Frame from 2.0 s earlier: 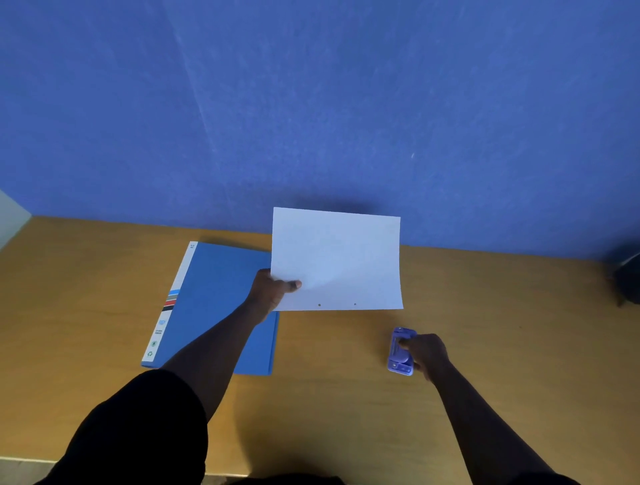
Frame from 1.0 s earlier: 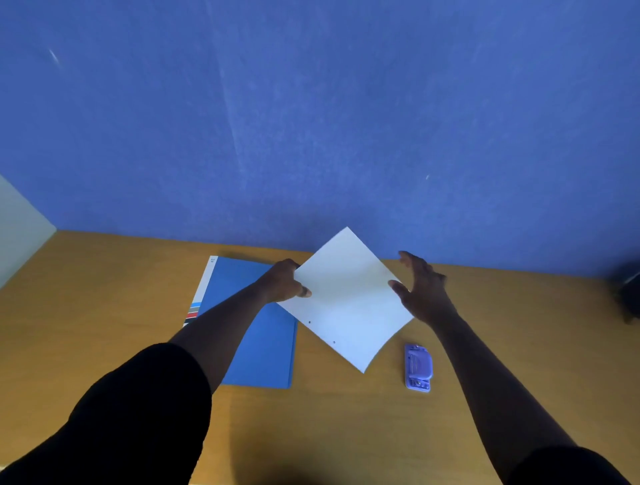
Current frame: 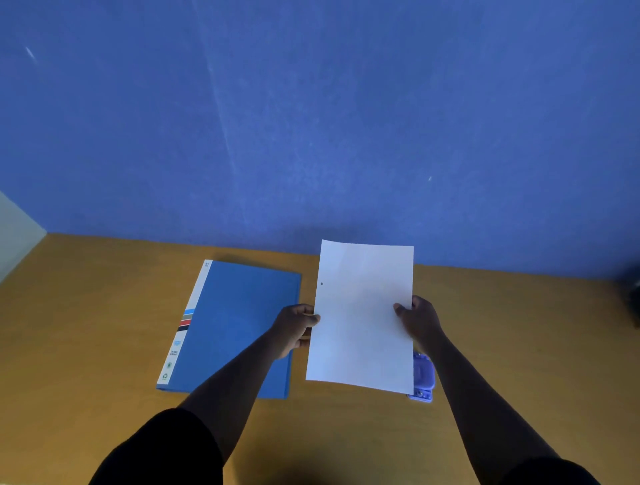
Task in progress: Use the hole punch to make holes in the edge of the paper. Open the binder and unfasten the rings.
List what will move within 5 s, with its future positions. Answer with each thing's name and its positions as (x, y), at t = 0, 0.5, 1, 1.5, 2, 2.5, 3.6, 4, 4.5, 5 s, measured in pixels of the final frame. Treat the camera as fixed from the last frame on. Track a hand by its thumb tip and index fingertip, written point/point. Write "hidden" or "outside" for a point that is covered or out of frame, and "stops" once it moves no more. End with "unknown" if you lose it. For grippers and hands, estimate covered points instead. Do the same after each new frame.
blue ring binder: (237, 326) (237, 326) (237, 326) (237, 326) (237, 326) (232, 329) (182, 336) (162, 330) (175, 324) (195, 328)
left hand: (320, 319)/(323, 318) (322, 319)/(317, 327) (319, 327)/(317, 329) (310, 333)/(310, 337) (255, 339)/(256, 320) (209, 348)/(197, 311) (200, 247)/(195, 248) (98, 261)/(93, 251) (65, 301)/(55, 275) (88, 317)/(91, 301)
right hand: (396, 306)/(397, 306) (390, 307)/(390, 307) (388, 308)/(391, 308) (398, 310)/(405, 306) (320, 330)/(320, 320) (273, 365)/(289, 347) (188, 290)/(191, 307) (132, 304)/(134, 288) (193, 330)/(199, 321) (203, 331)/(202, 337)

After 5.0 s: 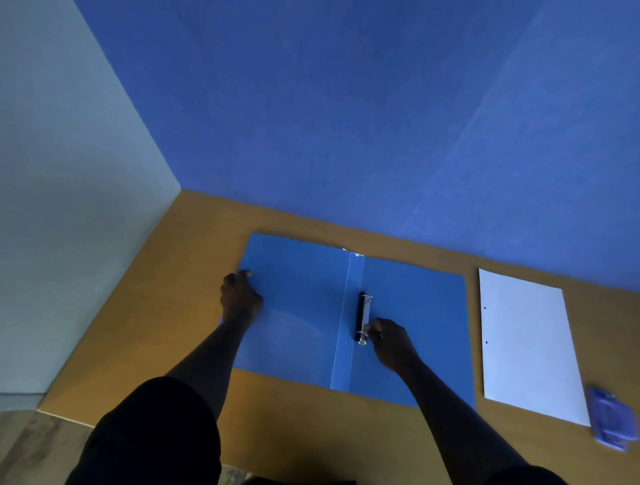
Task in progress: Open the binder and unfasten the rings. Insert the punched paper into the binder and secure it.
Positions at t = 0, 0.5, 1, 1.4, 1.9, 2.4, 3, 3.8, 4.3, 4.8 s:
stack of white punched paper: (527, 342) (527, 342) (527, 342) (527, 342) (527, 342) (527, 342) (527, 342) (528, 346) (543, 334) (457, 336)
left hand: (249, 294)/(247, 276) (345, 321)/(350, 317) (355, 332)/(357, 337) (353, 331)/(357, 339) (352, 333)/(358, 328) (417, 315)/(422, 312) (498, 353)/(500, 340) (488, 357)/(491, 348) (495, 342)/(479, 334) (410, 352)/(407, 363)
right hand: (371, 330)/(367, 335) (372, 333)/(366, 336) (375, 335)/(368, 337) (378, 337)/(370, 341) (380, 337)/(373, 336) (476, 338)/(467, 331) (588, 367)/(591, 358) (578, 352)/(569, 340) (595, 352)/(588, 337) (503, 346)/(500, 329)

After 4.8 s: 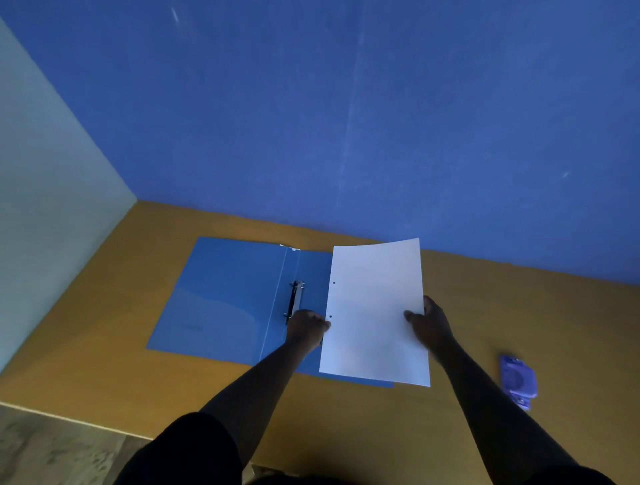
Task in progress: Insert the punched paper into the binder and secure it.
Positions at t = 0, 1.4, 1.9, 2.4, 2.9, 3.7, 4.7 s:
stack of white punched paper: (375, 312) (335, 305) (336, 306) (339, 305) (337, 305) (338, 306) (338, 311)
left hand: (327, 327)/(324, 337) (281, 327)/(280, 327) (289, 318)/(295, 305) (290, 318)/(294, 307) (289, 323)/(296, 322) (292, 287)/(302, 276) (295, 289)/(307, 285)
right hand: (407, 315)/(408, 302) (366, 302)/(368, 290) (367, 302)/(368, 291) (367, 303)/(370, 291) (366, 302)/(367, 292) (364, 300)/(369, 290) (367, 309)/(370, 303)

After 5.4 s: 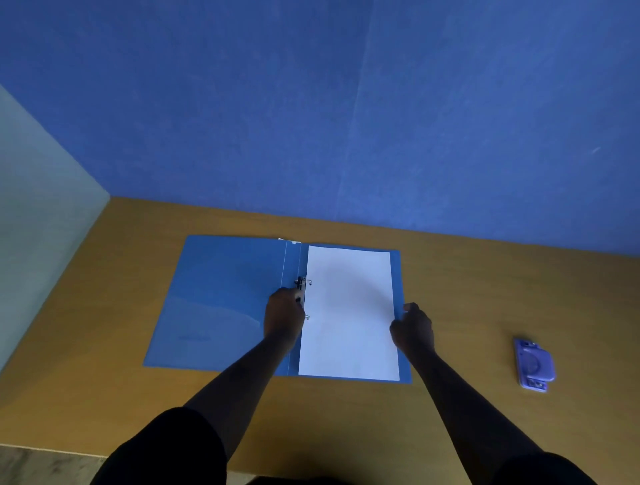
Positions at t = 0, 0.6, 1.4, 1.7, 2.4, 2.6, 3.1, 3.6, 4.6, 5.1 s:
stack of white punched paper: (349, 312) (349, 312) (349, 312) (349, 312) (349, 312) (349, 312) (349, 312) (349, 312) (349, 312) (363, 315)
left hand: (290, 307)/(299, 309) (287, 320)/(293, 319) (292, 317)/(294, 319) (293, 318)/(296, 318) (290, 316)/(296, 313) (287, 303)/(293, 306) (294, 310)/(293, 309) (310, 301)/(302, 304) (300, 326)/(298, 327) (309, 336)/(317, 333)
right hand: (403, 327)/(404, 308) (316, 317)/(310, 316) (313, 320)/(306, 321) (312, 319)/(307, 321) (310, 318)/(303, 318) (321, 310)/(317, 304) (310, 323)/(308, 297) (314, 318)/(313, 295) (377, 322)/(380, 307) (410, 335)/(410, 334)

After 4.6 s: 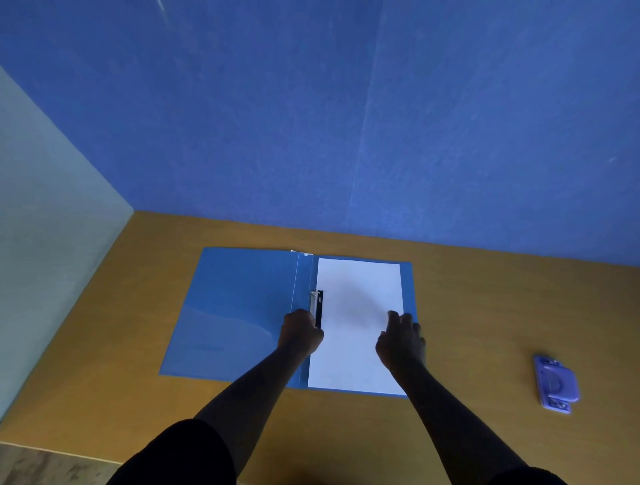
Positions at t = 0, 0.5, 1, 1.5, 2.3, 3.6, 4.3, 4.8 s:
stack of white punched paper: (359, 323) (372, 327) (375, 327) (373, 326) (358, 328) (359, 327) (360, 329) (371, 330)
left hand: (309, 337)/(307, 338) (318, 348)/(326, 345) (339, 326)/(338, 324) (336, 311)/(336, 318) (288, 311)/(285, 287) (302, 315)/(300, 321) (303, 321)/(299, 284) (340, 302)/(334, 323)
right hand: (386, 334)/(390, 319) (420, 348)/(420, 347) (423, 330)/(417, 331) (385, 325)/(387, 324) (430, 358)/(428, 358) (409, 347)/(416, 334) (433, 352)/(425, 346) (365, 334)/(365, 323)

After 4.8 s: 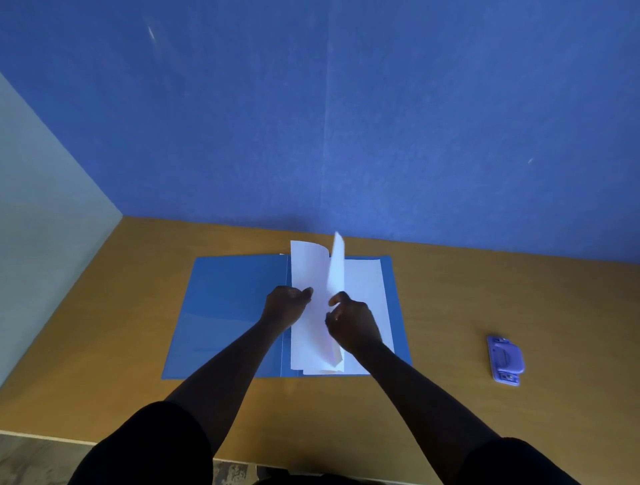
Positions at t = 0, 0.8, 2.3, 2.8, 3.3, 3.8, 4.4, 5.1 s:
blue ring binder: (260, 314) (260, 314) (260, 314) (260, 314) (260, 314) (260, 314) (260, 314) (222, 308)
left hand: (309, 286)/(305, 306) (279, 299)/(272, 278) (301, 299)/(305, 295) (325, 301)/(319, 287) (314, 321)/(311, 307) (313, 340)/(311, 322) (258, 326)/(251, 309) (194, 341)/(175, 335)
right hand: (331, 313)/(331, 304) (385, 336)/(400, 326) (378, 313)/(377, 312) (391, 321)/(396, 314) (385, 312)/(394, 300) (382, 336)/(386, 320) (336, 326)/(334, 304) (298, 346)/(302, 312)

